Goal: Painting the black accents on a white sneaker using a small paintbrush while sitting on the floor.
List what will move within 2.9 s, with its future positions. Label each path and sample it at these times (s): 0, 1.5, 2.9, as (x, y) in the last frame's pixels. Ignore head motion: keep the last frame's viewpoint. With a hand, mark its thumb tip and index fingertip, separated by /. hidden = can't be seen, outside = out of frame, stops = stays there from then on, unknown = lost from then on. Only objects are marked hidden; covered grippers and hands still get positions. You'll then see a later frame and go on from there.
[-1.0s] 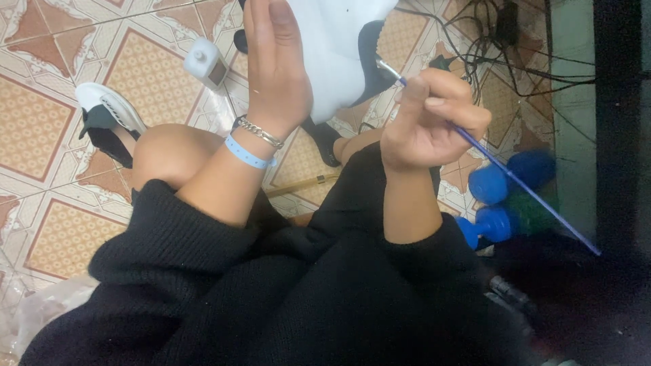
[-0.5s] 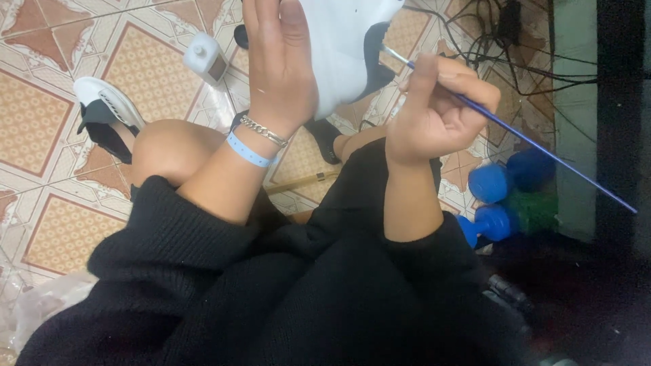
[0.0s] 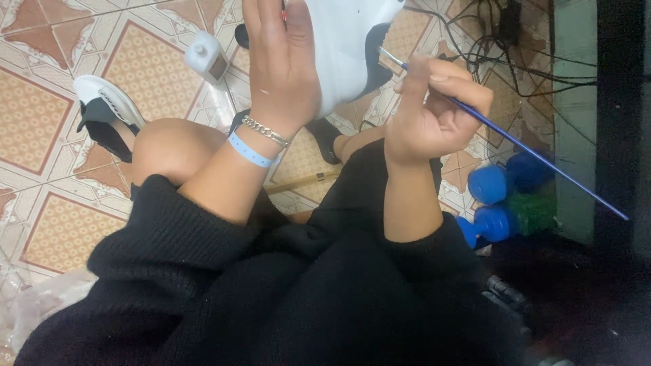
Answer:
white sneaker with black accents: (346, 41) (347, 44) (333, 11)
small blue paintbrush: (503, 133) (496, 140) (531, 124)
left hand: (291, 3)/outside (298, 8)/outside outside
right hand: (420, 61)/(435, 84) (411, 58)/(431, 83) (472, 61)/(480, 81)

